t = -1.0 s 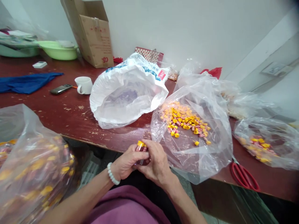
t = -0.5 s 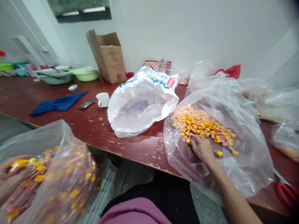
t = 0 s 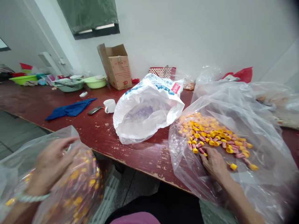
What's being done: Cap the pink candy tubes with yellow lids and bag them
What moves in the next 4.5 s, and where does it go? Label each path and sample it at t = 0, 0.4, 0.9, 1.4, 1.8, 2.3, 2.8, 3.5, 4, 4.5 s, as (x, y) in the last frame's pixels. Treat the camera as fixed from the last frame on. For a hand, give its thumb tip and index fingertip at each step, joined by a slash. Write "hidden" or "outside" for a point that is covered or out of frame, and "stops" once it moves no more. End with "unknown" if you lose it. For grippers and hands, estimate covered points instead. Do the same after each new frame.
clear plastic tube: hidden hidden hidden hidden hidden (129, 126) (153, 158) (161, 167) (164, 170) (158, 166)
yellow lid with pink candy: hidden hidden hidden hidden hidden (201, 152) (163, 159) (169, 167) (158, 159) (158, 157)
right hand: (201, 153)/(201, 149) (203, 153)/(200, 149) (202, 153)/(200, 150) (202, 153)/(200, 149) (202, 153)/(200, 150) (198, 151)/(198, 148) (167, 161)/(160, 150) (162, 168)/(159, 164) (176, 169)/(173, 165) (204, 146)/(200, 145)

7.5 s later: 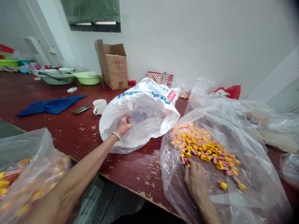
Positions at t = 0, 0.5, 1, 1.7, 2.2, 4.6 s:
clear plastic tube: (128, 119) (128, 154) (142, 173) (152, 192) (146, 168) (139, 217)
yellow lid with pink candy: hidden (167, 171) (155, 183) (152, 205) (149, 171) outside
left hand: (131, 125)/(133, 118) (136, 158)/(136, 146) (144, 157)/(145, 158) (161, 190)/(162, 187) (149, 159)/(148, 160) (156, 214)/(157, 208)
right hand: (188, 166)/(187, 160) (169, 175)/(166, 166) (156, 189)/(157, 180) (145, 217)/(151, 174) (184, 157)/(182, 154) outside/(149, 182)

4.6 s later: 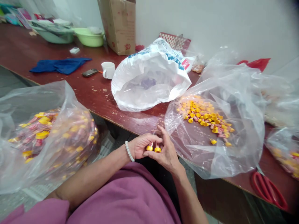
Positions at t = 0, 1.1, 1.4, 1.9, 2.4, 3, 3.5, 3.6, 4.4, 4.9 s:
candy tube with yellow lid: (157, 146) (154, 152) (156, 153) (84, 120) hidden hidden hidden hidden hidden hidden
clear plastic tube: hidden hidden hidden hidden hidden hidden (126, 98) (127, 99) (159, 144) (148, 109)
yellow lid with pink candy: hidden hidden hidden hidden hidden hidden (197, 133) (198, 133) (164, 145) (152, 109)
left hand: (163, 142)/(163, 140) (167, 145)/(162, 144) (168, 146)/(164, 146) (91, 111)/(86, 102) (54, 102)/(40, 93) (138, 97)/(141, 96) (132, 99)/(131, 98) (133, 101)/(132, 98) (162, 147)/(160, 149) (153, 109)/(156, 109)
right hand: (146, 152)/(158, 127) (147, 161)/(156, 134) (149, 160)/(156, 136) (159, 143)/(167, 127) (200, 128)/(206, 124) (196, 128)/(194, 127) (195, 130)/(198, 127) (196, 130)/(198, 130) (173, 122)/(173, 116) (190, 121)/(192, 117)

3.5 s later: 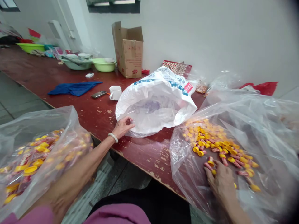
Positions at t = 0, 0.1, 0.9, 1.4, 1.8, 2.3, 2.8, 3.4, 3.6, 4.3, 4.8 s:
clear plastic tube: (128, 123) (129, 124) (163, 188) (151, 138) (145, 134) (138, 129) (154, 160) (174, 203) (152, 181) hidden hidden
yellow lid with pink candy: (210, 169) (211, 169) (170, 191) (155, 137) (148, 132) (140, 126) (158, 159) (180, 201) (156, 177) hidden hidden
yellow lid with pink candy: hidden hidden hidden hidden hidden (205, 158) (173, 165) (187, 208) (166, 180) hidden hidden
left hand: (134, 124)/(133, 122) (135, 127)/(135, 124) (166, 194)/(165, 197) (155, 139)/(159, 138) unknown
right hand: (207, 165)/(210, 160) (208, 165)/(210, 164) (180, 161)/(179, 151) (200, 156)/(201, 149) (209, 163)/(207, 155) (206, 160)/(204, 155) (176, 172)/(171, 159) (198, 162)/(193, 153) (207, 158)/(201, 152) (207, 155)/(208, 150) (200, 156)/(196, 151)

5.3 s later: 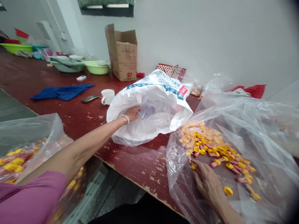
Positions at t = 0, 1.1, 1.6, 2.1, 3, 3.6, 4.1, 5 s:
clear plastic tube: hidden (136, 129) (141, 182) (129, 209) (141, 198) (148, 199) (140, 184) (142, 196)
yellow lid with pink candy: (193, 166) (187, 169) (172, 178) (163, 181) (147, 187) (155, 185) (145, 179) (146, 189)
left hand: (136, 113)/(141, 112) (143, 133)/(142, 128) (154, 176)/(155, 168) outside/(143, 220) (155, 202)/(152, 196) (162, 198)/(159, 197) (149, 195)/(147, 185) (157, 214)/(158, 201)
right hand: (196, 170)/(191, 161) (187, 170)/(189, 167) (176, 183)/(177, 176) unknown

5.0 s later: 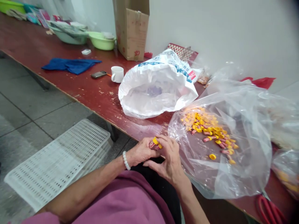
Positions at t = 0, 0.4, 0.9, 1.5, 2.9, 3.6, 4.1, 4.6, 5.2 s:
clear plastic tube: (152, 146) (151, 142) (158, 140) (136, 127) hidden (140, 100) (153, 129) (162, 143) (170, 150)
yellow lid with pink candy: (155, 142) (153, 139) (160, 135) (136, 124) (149, 90) (141, 97) (152, 123) (163, 138) (173, 141)
candy tube with yellow lid: (158, 147) (161, 143) (165, 138) (141, 123) hidden (145, 99) (157, 124) (168, 142) (177, 149)
clear plastic tube: hidden hidden hidden hidden hidden (149, 102) (164, 133) (171, 150) (181, 152)
yellow lid with pink candy: hidden hidden hidden hidden (193, 146) (196, 142) (178, 137) (187, 142) (186, 142)
left hand: (162, 155)/(164, 149) (162, 150)/(164, 146) (170, 145)/(170, 141) (148, 126)/(144, 126) (152, 90)/(150, 88) (151, 102)/(151, 96) (165, 127)/(164, 125) (176, 147)/(174, 148) (183, 150)/(182, 150)
right hand: (146, 161)/(154, 142) (146, 154)/(157, 132) (170, 144)/(177, 125) (201, 136)/(204, 140) (191, 139)/(188, 140) (192, 137)/(194, 136) (175, 135)/(176, 130) (180, 143)/(182, 131) (166, 165)/(187, 135)

